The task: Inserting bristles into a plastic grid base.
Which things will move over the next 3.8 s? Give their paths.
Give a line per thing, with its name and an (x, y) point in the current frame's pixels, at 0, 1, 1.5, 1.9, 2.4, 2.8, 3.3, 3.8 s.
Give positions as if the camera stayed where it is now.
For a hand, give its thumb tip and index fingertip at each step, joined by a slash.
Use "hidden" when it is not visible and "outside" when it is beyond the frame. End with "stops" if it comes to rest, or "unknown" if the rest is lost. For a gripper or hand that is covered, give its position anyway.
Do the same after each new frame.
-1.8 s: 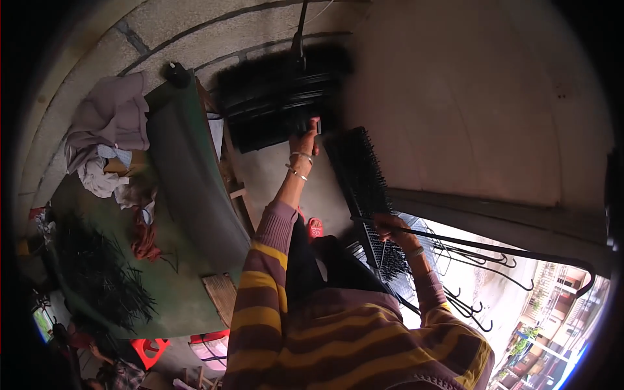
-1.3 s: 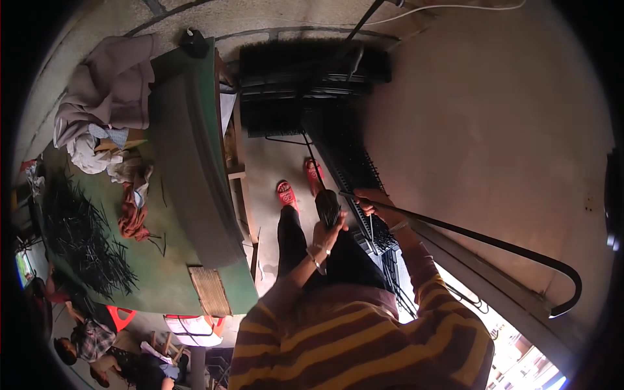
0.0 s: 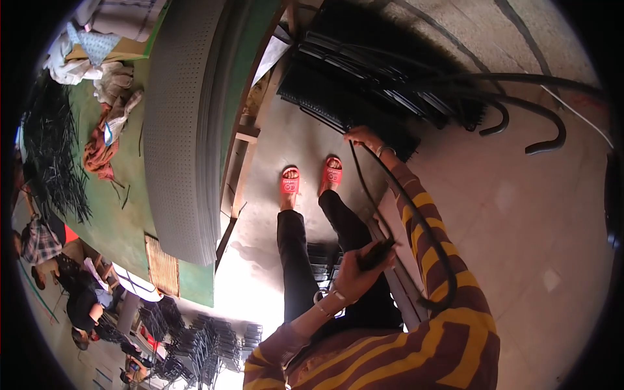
black bristled mesh rack with hook: (346, 109) (344, 131) (344, 131) (344, 131) hidden hidden hidden hidden
bundle of black bristles: (376, 254) (264, 332) (217, 342) (205, 340) (168, 328) (167, 324) (195, 346) (185, 343)
left hand: (391, 256)/(395, 246) (292, 328)/(300, 328) (224, 337)/(234, 343) (202, 331)/(207, 336) (172, 324)/(179, 331) (169, 318)/(177, 319) (198, 343)/(204, 346) (189, 339)/(194, 339)
right hand: (341, 135)/(343, 139) (233, 330)/(233, 324) (177, 322)/(186, 324) (231, 300)/(231, 294) (281, 315)/(278, 312) (289, 332)/(287, 330) (318, 317)/(322, 315) (318, 326)/(314, 320)

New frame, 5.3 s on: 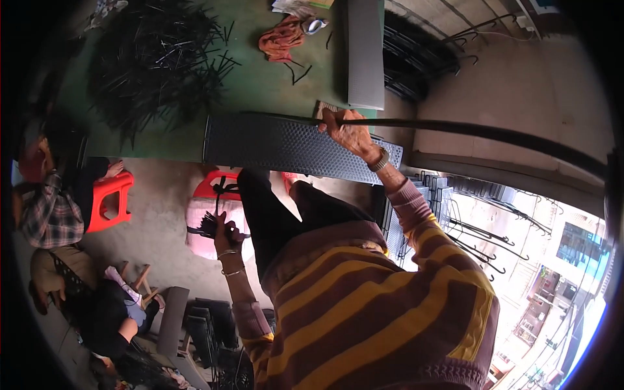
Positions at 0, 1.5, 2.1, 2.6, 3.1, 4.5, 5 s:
black mesh rack with hook: (297, 146) (285, 124) (272, 134) (280, 132) (275, 129) (289, 128) (288, 123)
bundle of black bristles: (216, 228) (171, 123) (170, 137) (178, 128) (167, 120) (191, 123) (189, 122)
left hand: (216, 217)/(224, 212) (175, 122)/(184, 127) (178, 136)/(175, 145) (182, 130)/(181, 135) (173, 121)/(169, 125) (197, 128)/(194, 138) (196, 126)/(195, 135)
right hand: (322, 124)/(330, 120) (330, 172)/(335, 175) (363, 182)/(367, 182) (376, 135)/(373, 138) (362, 130)/(364, 134) (383, 138)/(389, 147) (383, 134)/(389, 143)

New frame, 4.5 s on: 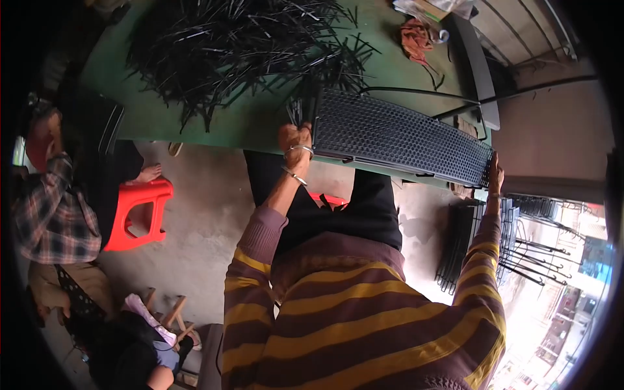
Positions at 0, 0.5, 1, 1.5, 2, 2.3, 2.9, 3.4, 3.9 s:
bundle of black bristles: (295, 115) (293, 114) (281, 109) (345, 153) (320, 159) (315, 156) (307, 150) stops
left hand: (305, 123)/(297, 138) (305, 120)/(299, 134) (302, 105)/(309, 113) (367, 148)/(372, 156) (336, 143)/(348, 149) (330, 142)/(338, 149) (327, 137)/(332, 143) (324, 135)/(329, 135) (320, 139)/(327, 140)
right hand: (492, 152)/(489, 160) (491, 147)/(488, 157) (478, 160)/(484, 160) (380, 131)/(375, 128) (350, 74)/(350, 74) (333, 81)/(333, 81) (336, 108)/(333, 112) (352, 82)/(353, 80) (342, 80)/(342, 77)

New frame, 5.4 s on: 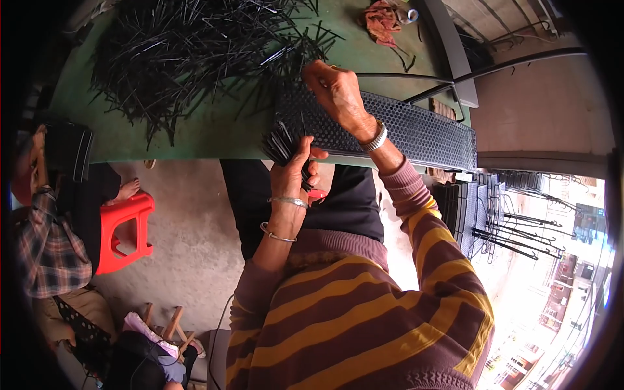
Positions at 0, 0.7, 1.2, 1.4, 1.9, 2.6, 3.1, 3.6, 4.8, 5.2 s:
bundle of black bristles: (286, 148) (291, 150) (292, 149) (293, 150) (292, 149) (286, 153) (303, 161) (302, 162) (300, 152) (298, 150)
left hand: (304, 138)/(311, 139) (305, 138)/(314, 140) (309, 141)/(317, 138) (309, 141)/(316, 139) (308, 142)/(317, 139) (301, 135)/(313, 139) (315, 150)/(328, 157) (315, 153)/(327, 158) (314, 143)/(324, 143) (313, 143)/(324, 143)
right hand: (310, 77)/(309, 74) (340, 70)/(339, 69) (326, 65)/(326, 65) (326, 66)/(325, 65) (310, 86)/(312, 84) (342, 89)/(338, 91) (345, 69)/(340, 63) (344, 75)/(332, 64) (323, 80)/(322, 74) (326, 109)/(325, 112)

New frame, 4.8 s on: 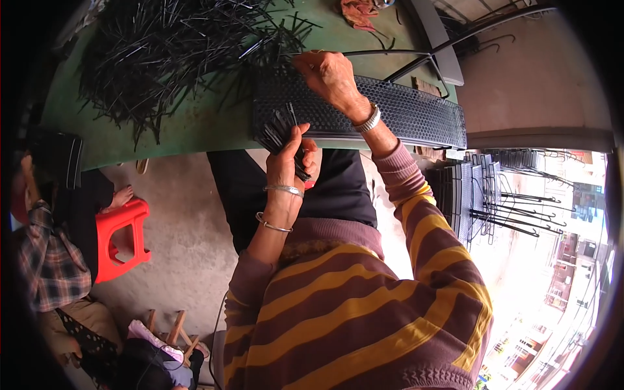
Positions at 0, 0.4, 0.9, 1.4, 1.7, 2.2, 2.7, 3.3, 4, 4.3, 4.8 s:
left hand: (295, 126)/(306, 126) (294, 126)/(306, 126) (298, 122)/(306, 126) (305, 126)/(312, 126) (306, 125)/(313, 130) (307, 122)/(317, 143) (308, 124)/(314, 126) stops
right hand: (301, 65)/(300, 59) (304, 92)/(304, 96) (331, 55)/(332, 54) (318, 56)/(318, 54) (317, 56)/(317, 54) (314, 55)/(313, 54) (309, 63)/(310, 62) (319, 97)/(315, 99) (321, 61)/(319, 59) (314, 65)/(312, 62) (318, 76)/(317, 74)

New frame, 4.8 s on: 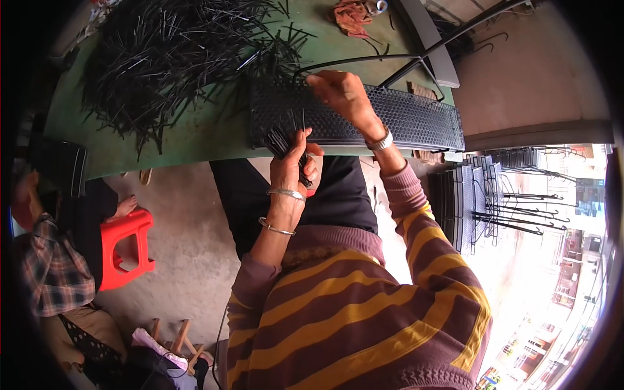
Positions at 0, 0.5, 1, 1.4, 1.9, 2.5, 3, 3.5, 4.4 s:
bundle of black bristles: (285, 141) (289, 138) (286, 142) (284, 142) (291, 145) (289, 146) (289, 148) (308, 154) (307, 154)
left hand: (299, 131)/(310, 130) (305, 129)/(314, 127) (299, 130)/(310, 128) (296, 129)/(311, 125) (309, 130)/(319, 127) (310, 134)/(319, 137) (304, 130)/(316, 135) (323, 142)/(333, 148) (317, 145)/(328, 148)
right hand: (311, 84)/(310, 82) (311, 110)/(310, 112) (328, 65)/(326, 65) (312, 82)/(311, 77) (311, 110)/(307, 113) (313, 116)/(309, 116) (329, 104)/(326, 105) (339, 64)/(337, 62) (328, 71)/(326, 68)

